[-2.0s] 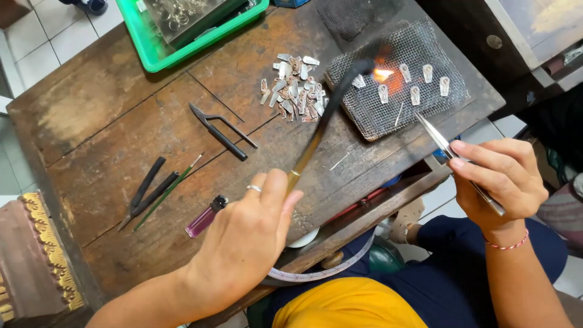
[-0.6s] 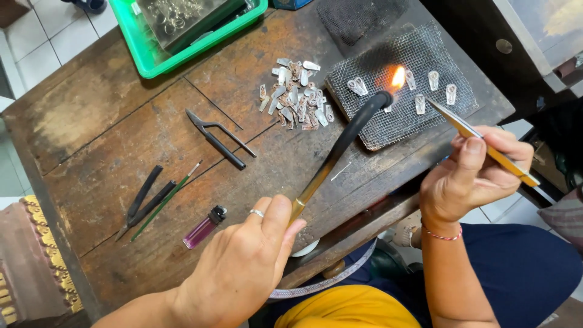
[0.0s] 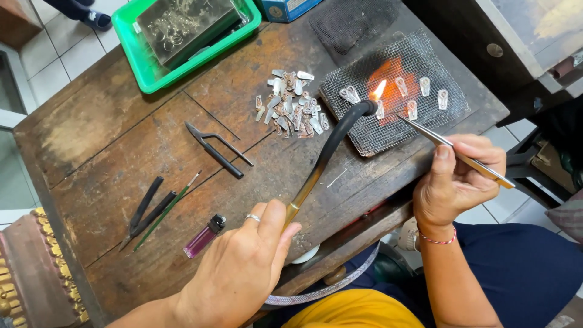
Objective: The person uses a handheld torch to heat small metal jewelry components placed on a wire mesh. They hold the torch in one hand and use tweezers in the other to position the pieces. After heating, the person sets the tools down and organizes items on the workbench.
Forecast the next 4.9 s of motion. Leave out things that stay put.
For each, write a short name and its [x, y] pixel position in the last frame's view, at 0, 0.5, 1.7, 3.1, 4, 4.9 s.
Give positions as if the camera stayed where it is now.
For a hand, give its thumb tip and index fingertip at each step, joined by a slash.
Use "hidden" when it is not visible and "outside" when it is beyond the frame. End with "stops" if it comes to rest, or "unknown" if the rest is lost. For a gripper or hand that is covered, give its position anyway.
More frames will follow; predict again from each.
right hand: [446, 144]/[457, 150] [459, 144]/[471, 152] [454, 145]/[466, 154] [452, 148]/[462, 156] [455, 146]/[466, 155] [459, 147]/[470, 156]

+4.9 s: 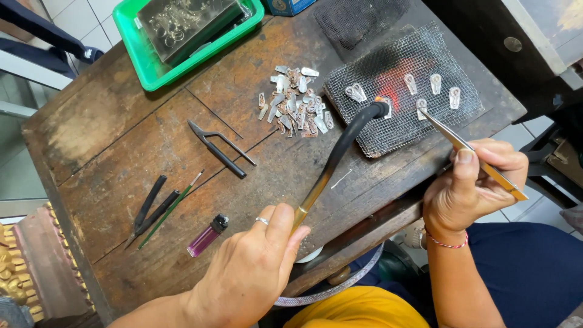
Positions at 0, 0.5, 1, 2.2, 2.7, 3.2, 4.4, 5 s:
gas torch with brass handle and curved black neck: [326, 173] [313, 166] [325, 175] [311, 165] [327, 177] [327, 176] [329, 182] [326, 173]
metal tweezers: [472, 154] [468, 156] [463, 156] [461, 156] [467, 155] [457, 156] [481, 154] [477, 152]
left hand: [308, 233]/[286, 228] [300, 232]/[282, 215] [306, 234]/[287, 222] [300, 227]/[280, 219] [308, 236]/[286, 230] [309, 236]/[286, 230] [309, 238]/[288, 236] [311, 231]/[291, 221]
right hand: [468, 149]/[480, 159] [465, 150]/[476, 157] [456, 149]/[469, 158] [456, 148]/[469, 157] [463, 149]/[476, 158] [451, 149]/[465, 155] [480, 151]/[489, 159] [475, 149]/[484, 158]

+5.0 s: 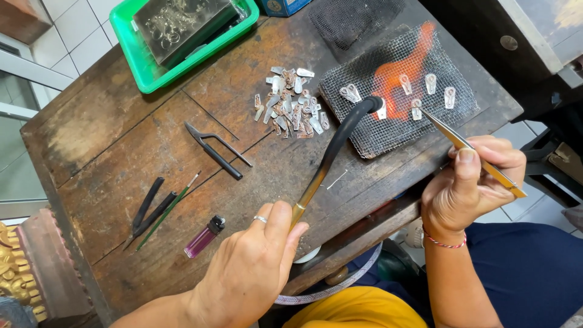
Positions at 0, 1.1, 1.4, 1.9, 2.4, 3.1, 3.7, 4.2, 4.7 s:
gas torch with brass handle and curved black neck: [320, 173] [287, 140] [348, 149] [349, 145] [349, 149] [336, 145] [342, 144] [349, 152] [342, 142]
metal tweezers: [471, 151] [497, 138] [488, 133] stops
left hand: [305, 232]/[285, 222] [294, 206]/[267, 193] [329, 214]/[308, 209] [330, 206]/[310, 201] [331, 210]/[310, 203] [324, 208]/[302, 196] [326, 206]/[305, 199] [331, 211]/[310, 207] [327, 203]/[308, 196]
right hand: [469, 148]/[479, 157] [491, 133]/[503, 142] [484, 125]/[493, 136] [486, 127]/[502, 138] stops

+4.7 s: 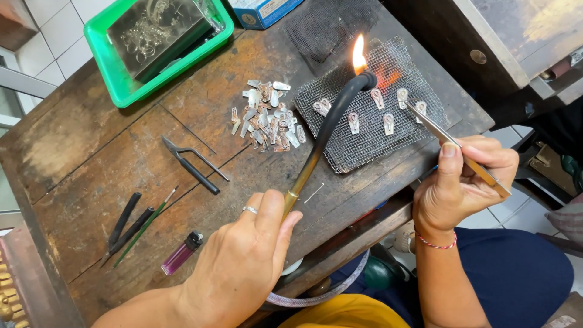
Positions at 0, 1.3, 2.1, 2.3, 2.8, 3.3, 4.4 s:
gas torch with brass handle and curved black neck: [312, 159] [320, 171] [317, 170] [323, 174] [316, 165] [322, 171] [324, 178]
metal tweezers: [455, 148] [458, 149] [454, 150] [460, 150] [446, 150] [444, 150] [473, 148]
thin silver solder strip: hidden [405, 101] [401, 102] [410, 99] hidden hidden [434, 95]
left hand: [298, 220]/[278, 213] [303, 231]/[282, 225] [300, 229]/[278, 226] [303, 233]/[282, 229] [300, 227]/[279, 221] [303, 232]/[282, 226] [303, 237]/[281, 234]
right hand: [455, 144]/[467, 154] [454, 143]/[469, 155] [450, 142]/[464, 154] [459, 145]/[472, 157] [440, 143]/[456, 153] [436, 144]/[452, 153] [472, 145]/[484, 158]

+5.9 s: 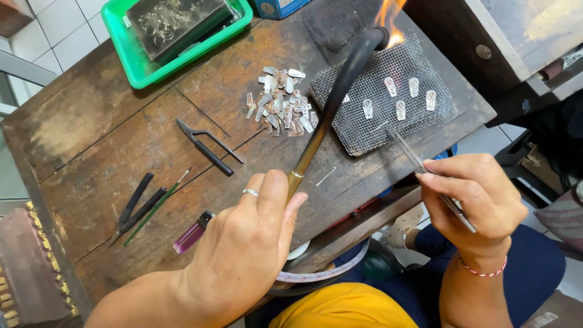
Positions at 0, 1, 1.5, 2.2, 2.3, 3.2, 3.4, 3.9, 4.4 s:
gas torch with brass handle and curved black neck: [318, 135] [316, 140] [315, 139] [315, 139] [317, 139] [320, 151] [320, 154] [317, 167] [315, 169]
metal tweezers: [433, 180] [431, 113] [425, 133] [425, 121] [464, 114] [444, 117] [445, 135] [429, 178] [445, 166]
small silver filigree jewelry piece: [390, 87] [378, 85] [333, 96] stops
small silver filigree jewelry piece: [414, 87] [414, 87] [414, 87] [414, 87] [414, 87] [378, 99] [368, 109] stops
left hand: [304, 202]/[280, 198] [300, 198]/[278, 197] [299, 197]/[279, 194] [299, 199]/[276, 196] [300, 199]/[278, 197] [303, 209]/[281, 206] [301, 212]/[281, 208] [295, 228]/[277, 224] [294, 227]/[275, 224]
right hand: [421, 174]/[427, 181] [420, 100]/[430, 107] [410, 120]/[421, 125] [409, 110]/[424, 110] [450, 98]/[471, 103] [432, 103]/[444, 105] [427, 122]/[453, 116] [418, 172]/[426, 175] [420, 156]/[431, 156]

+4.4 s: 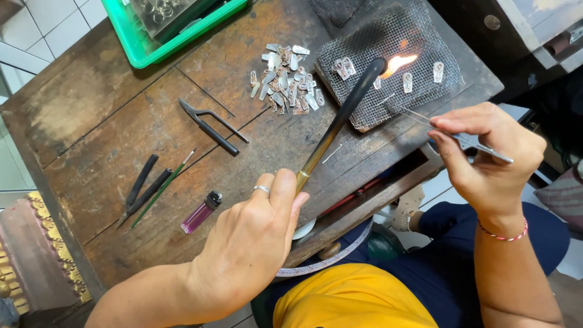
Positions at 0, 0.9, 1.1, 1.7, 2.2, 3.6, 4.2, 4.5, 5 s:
gas torch with brass handle and curved black neck: [325, 142] [324, 141] [325, 141] [315, 132] [310, 133] [300, 124] [309, 136] [326, 139] [307, 133]
metal tweezers: [456, 135] [457, 110] [456, 105] [476, 107] [468, 126] [453, 128] [460, 129] stops
thin silver solder strip: [387, 98] [387, 98] [379, 100] [402, 77] hidden hidden hidden hidden hidden
left hand: [305, 200]/[286, 197] [302, 197]/[284, 195] [302, 198]/[284, 196] [301, 191]/[279, 193] [300, 194]/[280, 188] [292, 188]/[269, 186] [299, 197]/[277, 189] [307, 198]/[288, 190] [297, 191]/[277, 185]
right hand: [431, 127]/[443, 125] [435, 106]/[444, 101] [435, 100]/[445, 96] [466, 99]/[478, 103] [458, 117]/[467, 122] [446, 123]/[455, 128] [455, 123]/[465, 130] [452, 124]/[460, 131] [452, 116]/[461, 125]

